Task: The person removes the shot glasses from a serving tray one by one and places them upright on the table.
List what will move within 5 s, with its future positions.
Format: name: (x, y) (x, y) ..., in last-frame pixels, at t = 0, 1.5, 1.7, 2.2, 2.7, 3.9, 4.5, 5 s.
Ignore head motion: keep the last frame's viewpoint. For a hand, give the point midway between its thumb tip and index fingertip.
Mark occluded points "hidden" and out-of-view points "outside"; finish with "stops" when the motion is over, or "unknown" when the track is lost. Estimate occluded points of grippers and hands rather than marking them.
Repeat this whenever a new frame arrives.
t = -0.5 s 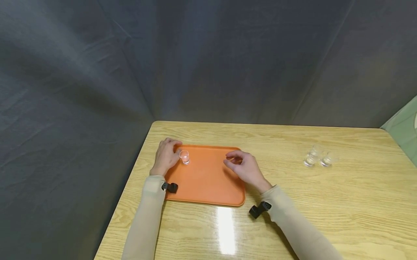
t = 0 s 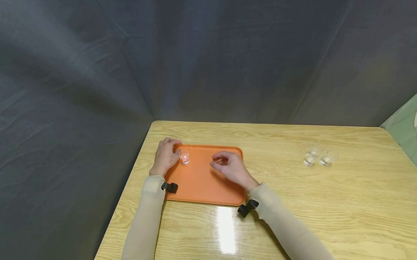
clear shot glass: (185, 157) (185, 157) (185, 157) (185, 157) (185, 157) (188, 159) (195, 159) (204, 161)
right hand: (216, 161) (193, 156) (191, 156) (190, 157) (189, 157) (192, 157) (199, 159) (206, 161)

